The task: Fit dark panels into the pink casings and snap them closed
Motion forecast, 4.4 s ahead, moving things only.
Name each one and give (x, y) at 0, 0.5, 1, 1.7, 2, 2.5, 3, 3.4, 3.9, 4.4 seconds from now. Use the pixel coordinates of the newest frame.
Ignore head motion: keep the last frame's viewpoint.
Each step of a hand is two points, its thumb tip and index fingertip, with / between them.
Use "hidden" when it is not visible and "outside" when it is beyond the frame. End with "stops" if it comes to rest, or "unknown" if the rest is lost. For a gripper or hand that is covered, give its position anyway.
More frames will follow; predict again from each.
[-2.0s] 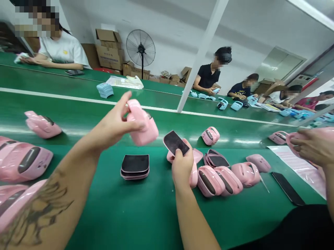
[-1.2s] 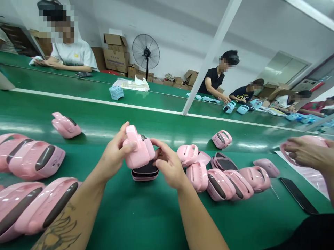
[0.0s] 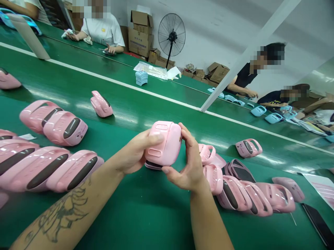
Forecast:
pink speaker casing with handle: (163, 143) (163, 144) (161, 144) (161, 145) (159, 147) (158, 149) (153, 140) (165, 139) (172, 144) (175, 138)
curved panel, dark inside and pink outside: (174, 146) (172, 148) (172, 146) (170, 148) (167, 151) (164, 152) (157, 149) (160, 157) hidden hidden
left hand: (167, 131)/(175, 131) (174, 144)/(173, 128) (175, 149)/(171, 128) (175, 152)/(171, 129) (176, 152)/(164, 127) (172, 153)/(165, 128) (138, 157)/(144, 108) (158, 154)/(156, 115) (161, 155)/(159, 117) (164, 157)/(160, 118)
right hand: (160, 168)/(182, 130) (157, 170)/(184, 128) (157, 172)/(180, 131) (157, 170)/(176, 134) (157, 171)/(172, 140) (158, 169)/(168, 141) (180, 149)/(157, 138) (177, 154)/(175, 136) (184, 153)/(185, 131) (182, 163)/(189, 133)

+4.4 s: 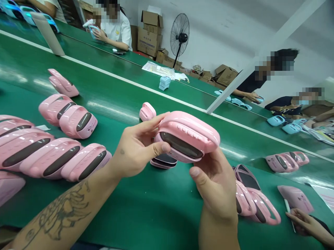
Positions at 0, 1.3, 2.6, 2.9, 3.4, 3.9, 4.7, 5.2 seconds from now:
pink speaker casing with handle: (187, 137) (174, 140) (158, 185) (146, 204) (146, 208) (147, 207) (148, 210) (138, 192)
curved panel, dark inside and pink outside: hidden (168, 151) hidden hidden hidden hidden hidden (136, 210)
left hand: (176, 155)/(174, 116) (178, 153)/(172, 119) (149, 199)/(161, 172) (140, 220)/(150, 192) (140, 223)/(146, 195) (141, 226)/(150, 194) (154, 231)/(151, 189) (126, 191)/(140, 175)
right hand: (194, 161)/(200, 133) (190, 151)/(187, 136) (162, 204)/(167, 175) (148, 221)/(151, 194) (144, 225)/(152, 204) (143, 225)/(153, 204) (145, 227)/(155, 209) (143, 215)/(152, 178)

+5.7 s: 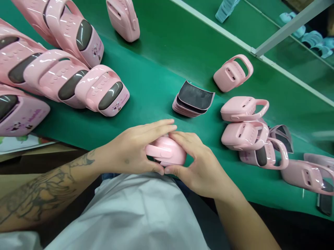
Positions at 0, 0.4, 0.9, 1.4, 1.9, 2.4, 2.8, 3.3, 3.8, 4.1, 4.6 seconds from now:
pink speaker casing with handle: (167, 151) (169, 146) (172, 149) (174, 135) (193, 132) hidden (253, 8) (318, 11) stops
pink speaker casing with handle: (233, 73) (233, 73) (233, 73) (233, 73) (233, 73) (233, 73) (233, 73) (233, 73) outside (203, 54) (171, 101)
curved panel, dark inside and pink outside: hidden hidden hidden (180, 145) (194, 150) (208, 27) hidden hidden hidden hidden hidden
curved panel, dark inside and pink outside: (196, 97) (196, 97) (196, 97) (196, 97) (196, 97) (196, 97) (215, 82) (207, 108) (222, 105) (225, 103) (224, 96)
left hand: (166, 167)/(179, 127) (166, 157)/(176, 131) (175, 157)/(182, 133) (173, 154)/(173, 116) (189, 160)/(182, 116) (203, 36)/outside (213, 55)/(208, 50) (281, 72)/(282, 64) outside unknown
right hand: (163, 168)/(165, 136) (171, 163)/(177, 128) (173, 157)/(177, 129) (182, 150)/(187, 122) (220, 147)/(205, 116) (212, 89)/(211, 95) (235, 85)/(227, 94) (228, 110)/(217, 104) (241, 108)/(225, 107) (238, 98)/(221, 97) (219, 92)/(193, 100)

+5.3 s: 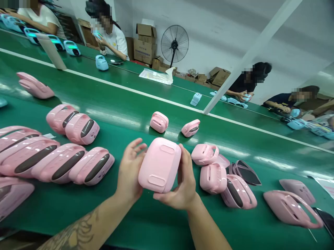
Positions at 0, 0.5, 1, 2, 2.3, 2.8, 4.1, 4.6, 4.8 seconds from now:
pink speaker casing with handle: (159, 165) (152, 175) (146, 181) (145, 184) (151, 187) (149, 189) (159, 176) (161, 188) (157, 185)
curved panel, dark inside and pink outside: (175, 169) (162, 176) (158, 183) (156, 187) (157, 191) (155, 195) (154, 189) (152, 206) (150, 203)
left hand: (148, 151)/(144, 143) (160, 191)/(154, 155) (156, 197)/(152, 161) (153, 197)/(147, 162) (141, 190)/(151, 163) (156, 196)/(147, 165) (152, 197)/(145, 161) (153, 200)/(151, 171) (148, 195)/(150, 170)
right hand: (149, 197)/(177, 145) (144, 201)/(168, 157) (143, 210)/(168, 161) (136, 216)/(163, 163) (147, 208)/(162, 169) (147, 208)/(162, 173) (173, 185)/(163, 172) (162, 203)/(162, 182) (161, 203)/(165, 182)

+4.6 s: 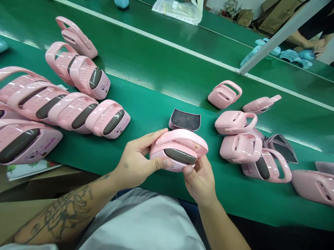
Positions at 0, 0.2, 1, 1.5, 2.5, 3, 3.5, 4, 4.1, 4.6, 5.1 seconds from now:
pink speaker casing with handle: (177, 149) (182, 148) (166, 152) (163, 172) (161, 169) (167, 168) (157, 160) (159, 170) (160, 165) (161, 147) (150, 168)
curved panel, dark inside and pink outside: (173, 165) (170, 162) (159, 163) hidden hidden hidden hidden (173, 173) (173, 171) (176, 161) (158, 175)
left hand: (174, 160)/(169, 131) (168, 154)/(169, 130) (131, 129)/(152, 133) (170, 187)/(174, 150) (170, 178)/(177, 155) (173, 179)/(174, 153) (172, 177)/(172, 152) (169, 175)/(169, 154) (170, 175)/(169, 152) (167, 175)/(163, 131) (159, 185)/(157, 144)
right hand: (183, 164)/(182, 144) (183, 164)/(185, 143) (170, 167)/(176, 138) (167, 183)/(168, 148) (168, 178)/(167, 151) (172, 176)/(173, 147) (168, 175)/(168, 149) (170, 179)/(172, 147) (169, 179)/(171, 146) (187, 152)/(185, 132) (171, 179)/(179, 147)

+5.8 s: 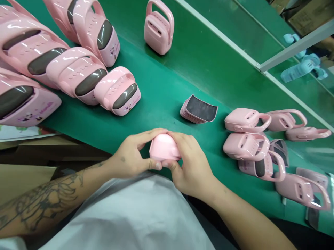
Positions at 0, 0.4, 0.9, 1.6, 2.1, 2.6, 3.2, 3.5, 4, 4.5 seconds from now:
pink speaker casing with handle: (164, 148) hidden hidden hidden (248, 58) outside stops
pink speaker casing with handle: (158, 28) (158, 28) (158, 28) (158, 28) (181, 35) (186, 27) (200, 46) (205, 37) (210, 34) (201, 33)
curved panel, dark inside and pink outside: hidden hidden (152, 141) (192, 119) hidden hidden hidden hidden hidden hidden
curved panel, dark inside and pink outside: (201, 109) (201, 109) (201, 109) (201, 109) (201, 109) (201, 109) (203, 106) (203, 104) (200, 107) (208, 104)
left hand: (167, 168)/(168, 132) (165, 130)/(175, 132) (144, 98)/(164, 115) (176, 67)/(193, 76) (193, 59)/(166, 26) (199, 42)/(173, 31) (215, 50)/(186, 45) (221, 43)/(192, 36) (224, 44)/(197, 37) (215, 39)/(192, 34)
right hand: (163, 159)/(165, 135) (160, 160)/(171, 131) (159, 155)/(183, 123) (207, 115)/(236, 96) (231, 61)/(237, 64) (220, 99)/(217, 106) (219, 105)/(214, 107) (218, 101)/(213, 105) (217, 103)/(209, 106) (224, 99)/(218, 106)

